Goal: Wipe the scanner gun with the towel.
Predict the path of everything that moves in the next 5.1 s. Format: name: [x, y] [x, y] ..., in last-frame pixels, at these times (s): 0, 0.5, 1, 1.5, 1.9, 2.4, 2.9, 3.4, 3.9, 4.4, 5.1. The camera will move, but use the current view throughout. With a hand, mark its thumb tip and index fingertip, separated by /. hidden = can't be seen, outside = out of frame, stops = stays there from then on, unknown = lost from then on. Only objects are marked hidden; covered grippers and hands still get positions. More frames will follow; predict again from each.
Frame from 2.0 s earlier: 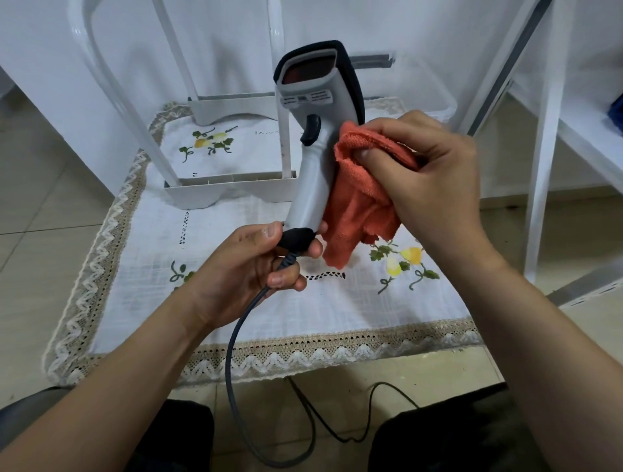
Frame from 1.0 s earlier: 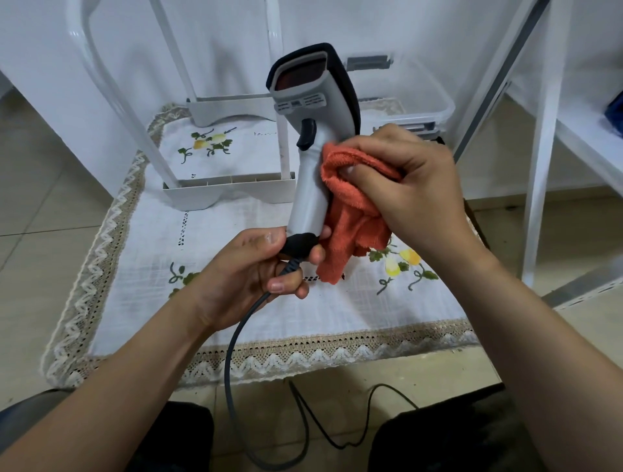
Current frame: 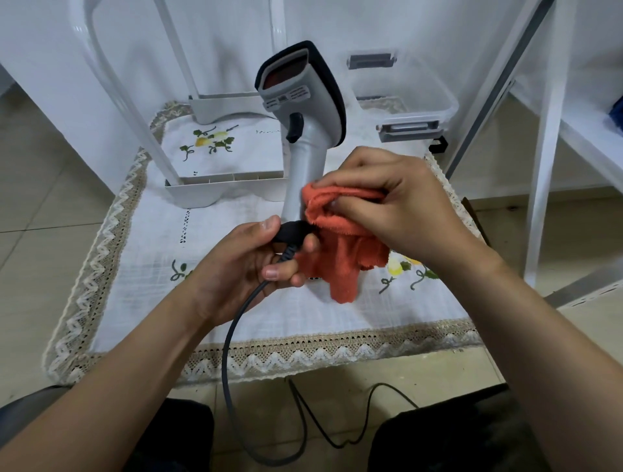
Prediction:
gray and black corded barcode scanner: [308, 138] [303, 133] [309, 135] [303, 132] [291, 129] [293, 134] [294, 133] [310, 130] [321, 133] [333, 137] [336, 138]
orange-red towel: [343, 238] [341, 247] [353, 214] [346, 227] [340, 243] [339, 245] [338, 246] [352, 233] [275, 174] [357, 175] [361, 182]
left hand: [285, 227]/[313, 245] [277, 220]/[309, 237] [280, 220]/[323, 233] [293, 223]/[337, 233] [286, 217]/[329, 229] [284, 211]/[323, 226] [283, 209]/[319, 225] [287, 217]/[334, 233] [292, 227]/[348, 240] [275, 197]/[312, 225] [299, 224]/[308, 224]
right hand: [332, 200]/[318, 184] [332, 201]/[316, 186] [351, 172]/[340, 151] [341, 179]/[333, 161] [334, 193]/[324, 170] [328, 201]/[317, 178] [327, 204]/[314, 183] [351, 185]/[339, 172] [361, 145]/[320, 148] [360, 146]/[346, 141] [359, 164]/[359, 162]

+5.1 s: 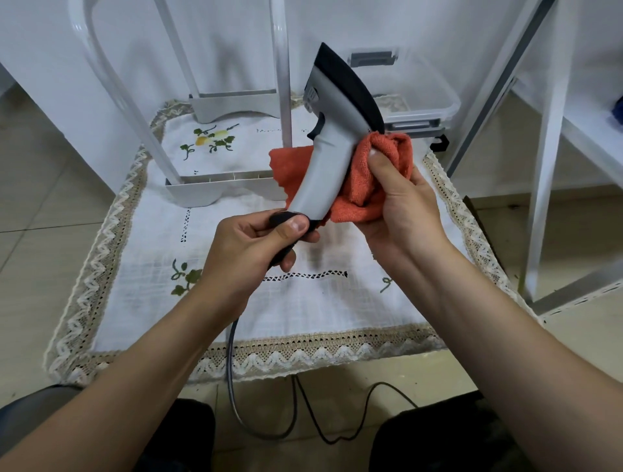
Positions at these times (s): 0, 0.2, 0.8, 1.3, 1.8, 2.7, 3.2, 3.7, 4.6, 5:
gray and black corded barcode scanner: [337, 136] [338, 137] [328, 129] [353, 128] [382, 136] [360, 155] [345, 159] [330, 153] [317, 150] [313, 157]
orange-red towel: [362, 180] [362, 181] [347, 199] [356, 228] [371, 218] [368, 194] [363, 194] [359, 192] [357, 203] [363, 195]
left hand: [300, 222]/[309, 223] [303, 224]/[311, 222] [300, 222]/[306, 225] [320, 217]/[324, 218] [330, 221]/[328, 202] [342, 261]/[338, 225] [339, 264]/[327, 226] [331, 255]/[324, 214] [325, 249]/[325, 225] [322, 249]/[320, 228]
right hand: [360, 162]/[360, 160] [357, 164]/[362, 158] [339, 184]/[357, 174] [341, 214]/[366, 204] [374, 193]/[383, 189] [371, 172]/[371, 164] [367, 172]/[373, 170] [359, 178]/[377, 170] [369, 179]/[374, 169] [375, 172]/[378, 173]

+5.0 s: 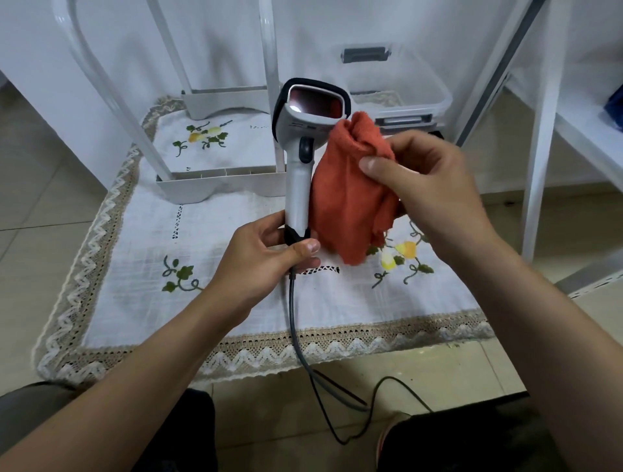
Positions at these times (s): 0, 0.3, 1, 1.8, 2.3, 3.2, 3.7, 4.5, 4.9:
gray and black corded barcode scanner: [303, 152] [305, 151] [308, 161] [313, 173] [314, 172] [315, 170] [316, 169] [316, 164] [317, 164]
orange-red towel: [352, 190] [359, 228] [380, 188] [386, 209] [382, 211] [388, 211] [390, 209] stops
left hand: [313, 245]/[311, 224] [314, 245]/[313, 225] [315, 251]/[305, 214] [320, 256]/[304, 213] [322, 254]/[300, 209] [321, 254]/[297, 210] stops
right hand: [364, 166]/[367, 168] [364, 176]/[368, 198] [373, 127]/[373, 102] [359, 136]/[352, 130] [360, 131]/[354, 123] [371, 129]/[362, 123] [369, 127]/[367, 124] [383, 127]/[375, 123] [381, 127]/[376, 123]

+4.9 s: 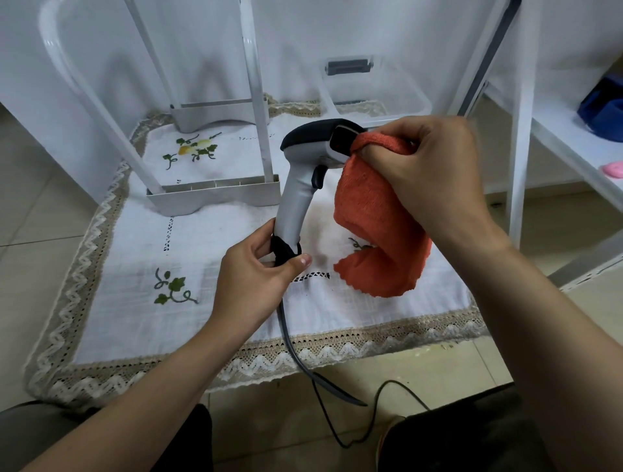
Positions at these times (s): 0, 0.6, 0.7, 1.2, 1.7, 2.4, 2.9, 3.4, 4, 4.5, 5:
orange-red towel: [379, 214] [381, 217] [381, 215] [380, 218] [383, 217] [378, 217] [372, 218] [377, 218] [373, 219] [365, 216] [373, 214]
right hand: [362, 138]/[357, 134] [364, 144]/[359, 138] [365, 144]/[361, 138] [367, 145]/[361, 139] [369, 143]/[364, 139] [370, 137]/[365, 138] [356, 141]/[348, 145] [374, 142]/[363, 140] [366, 145]/[357, 145] [350, 146]/[341, 142] [371, 142]/[363, 136]

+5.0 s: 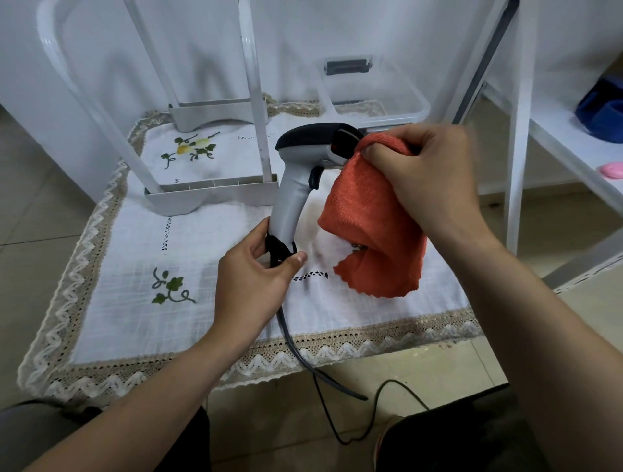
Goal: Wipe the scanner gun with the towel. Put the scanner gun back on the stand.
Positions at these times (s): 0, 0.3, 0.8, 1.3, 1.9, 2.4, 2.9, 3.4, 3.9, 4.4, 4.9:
gray and black corded barcode scanner: [298, 175] [301, 176] [302, 179] [299, 178] [306, 163] [299, 88] outside outside outside outside outside
orange-red towel: [371, 214] [370, 215] [364, 214] [357, 213] [376, 225] [372, 249] stops
left hand: [304, 254]/[288, 217] [308, 258]/[293, 221] [312, 261]/[297, 226] [312, 259]/[295, 221] [309, 252]/[283, 210] [306, 213]/[297, 185] [306, 27]/[276, 33] outside outside outside outside
right hand: [370, 142]/[361, 136] [366, 141]/[359, 140] [353, 140]/[344, 139] [338, 144]/[332, 136] [385, 164]/[391, 145] [302, 132]/[289, 128] outside outside outside outside outside

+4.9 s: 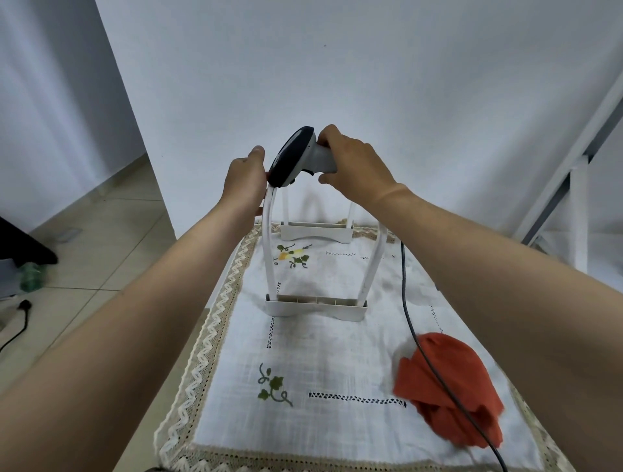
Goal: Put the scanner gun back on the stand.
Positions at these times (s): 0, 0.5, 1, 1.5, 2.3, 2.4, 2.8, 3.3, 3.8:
orange-red towel: [450, 387] [450, 387] [450, 387] [450, 387] [457, 379] [468, 375] [508, 315] [502, 258] [479, 219]
left hand: [258, 151]/[265, 167] [263, 153]/[263, 173] [264, 139]/[266, 142] [385, 186]/[394, 185] [444, 307]/[448, 309] [444, 308]/[449, 306] [494, 311]/[470, 285] [490, 226]/[494, 229] [457, 199]/[447, 206]
right hand: [326, 178]/[327, 149] [330, 183]/[327, 150] [335, 187]/[350, 144] [426, 214]/[419, 213] [469, 369]/[477, 361] [475, 354]/[479, 347] [507, 263]/[508, 260] [495, 263]/[494, 243] [475, 217]/[482, 213]

